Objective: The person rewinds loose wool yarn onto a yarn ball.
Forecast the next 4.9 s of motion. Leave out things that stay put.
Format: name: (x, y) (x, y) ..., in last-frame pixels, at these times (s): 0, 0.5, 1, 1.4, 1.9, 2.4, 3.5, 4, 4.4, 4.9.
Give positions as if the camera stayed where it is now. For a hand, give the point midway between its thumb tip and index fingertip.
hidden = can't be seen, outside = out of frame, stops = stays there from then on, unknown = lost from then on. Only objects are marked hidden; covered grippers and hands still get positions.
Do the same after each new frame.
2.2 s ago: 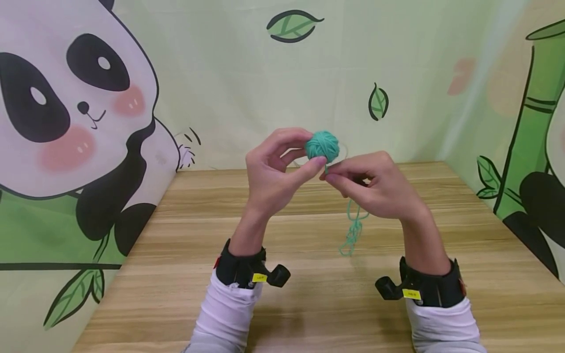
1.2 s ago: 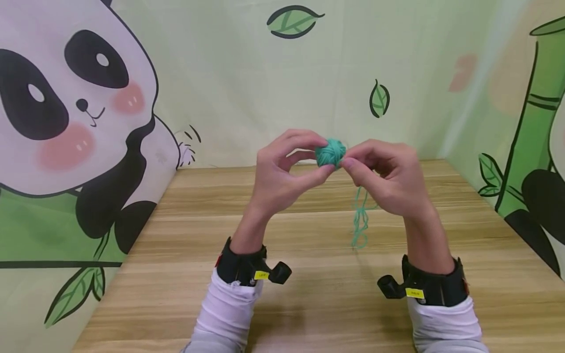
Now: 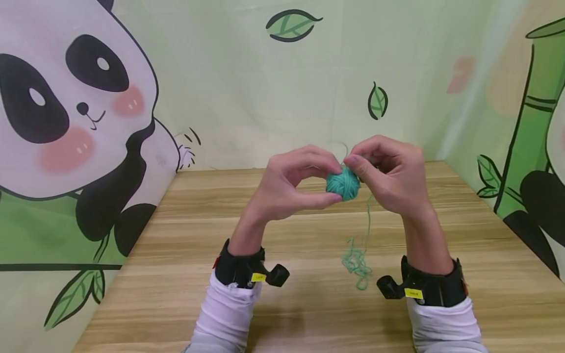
teal yarn ball with loose strand: (343, 183) (344, 186) (341, 179) (337, 171) (334, 164) (333, 162) (325, 148) (325, 149) (327, 151) (329, 156)
left hand: (329, 185) (329, 187) (325, 181) (320, 173) (318, 169) (318, 168) (313, 155) (313, 154) (314, 157) (318, 162)
right hand: (341, 164) (336, 163) (331, 163) (328, 165) (329, 172) (330, 174) (325, 182) (327, 178) (329, 172) (335, 165)

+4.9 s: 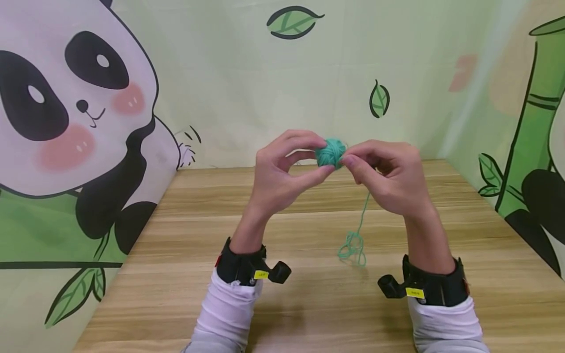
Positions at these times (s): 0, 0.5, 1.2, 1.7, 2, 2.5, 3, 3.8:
teal yarn ball with loose strand: (331, 154) (334, 159) (338, 166) (338, 167) (338, 167) (343, 177) (344, 182) (341, 176)
left hand: (320, 161) (324, 165) (328, 170) (328, 171) (328, 172) (331, 180) (330, 185) (325, 178)

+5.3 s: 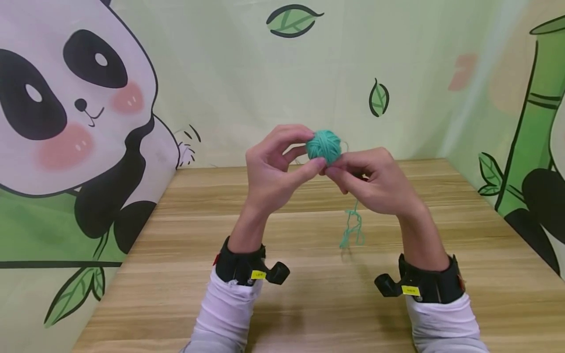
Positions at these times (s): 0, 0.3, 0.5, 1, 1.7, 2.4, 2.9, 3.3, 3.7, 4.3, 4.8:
teal yarn ball with loose strand: (324, 147) (321, 143) (320, 142) (320, 141) (328, 150) (332, 155) (332, 159) (332, 161) (337, 167) (343, 181) (343, 181)
left hand: (312, 153) (310, 151) (309, 149) (309, 149) (317, 156) (321, 161) (323, 164) (325, 166) (326, 170) (330, 183) (328, 183)
right hand: (324, 180) (321, 183) (320, 183) (325, 178) (334, 170) (338, 166) (334, 166) (334, 166) (340, 161) (341, 158) (335, 159)

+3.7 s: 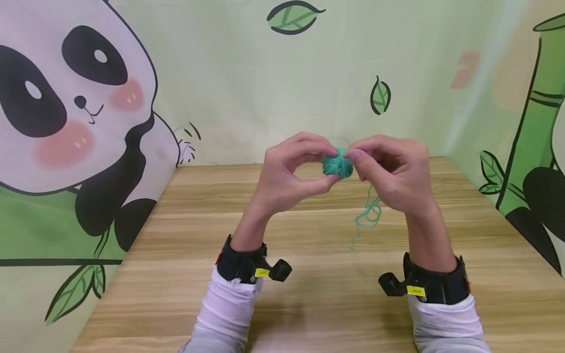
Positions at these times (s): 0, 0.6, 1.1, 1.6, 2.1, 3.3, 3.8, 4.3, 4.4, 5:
teal yarn ball with loose strand: (338, 166) (345, 179) (344, 180) (342, 179) (341, 176) (339, 173) (333, 159) (326, 150) stops
left hand: (327, 168) (331, 181) (329, 181) (329, 181) (326, 178) (324, 174) (318, 162) unknown
right hand: (342, 159) (342, 156) (336, 158) (334, 160) (330, 166) (328, 168) (331, 175) (328, 180) stops

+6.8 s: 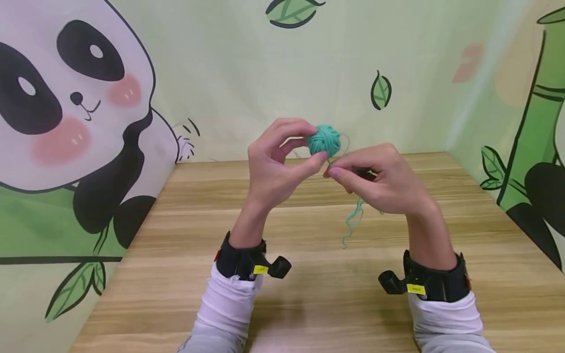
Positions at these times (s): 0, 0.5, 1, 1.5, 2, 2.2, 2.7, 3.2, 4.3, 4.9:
teal yarn ball with loose strand: (324, 141) (325, 142) (330, 150) (337, 167) (341, 174) (342, 178) (343, 178) (344, 178) (346, 167) (349, 163)
left hand: (312, 146) (314, 148) (321, 157) (328, 168) (330, 175) (329, 179) (328, 179) (329, 179) (330, 168) (334, 168)
right hand: (327, 180) (328, 178) (332, 173) (340, 161) (341, 157) (340, 157) (337, 158) (336, 158) (337, 147) (344, 139)

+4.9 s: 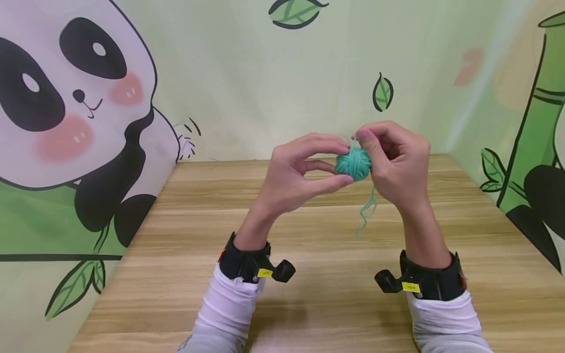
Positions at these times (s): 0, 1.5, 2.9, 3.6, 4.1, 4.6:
teal yarn ball with loose strand: (353, 164) (328, 141) (343, 159) (341, 163) (344, 150) (344, 147)
left hand: (338, 169) (314, 147) (328, 162) (331, 163) (333, 154) (334, 151)
right hand: (348, 139) (325, 172) (345, 150) (346, 150) (349, 144) (351, 141)

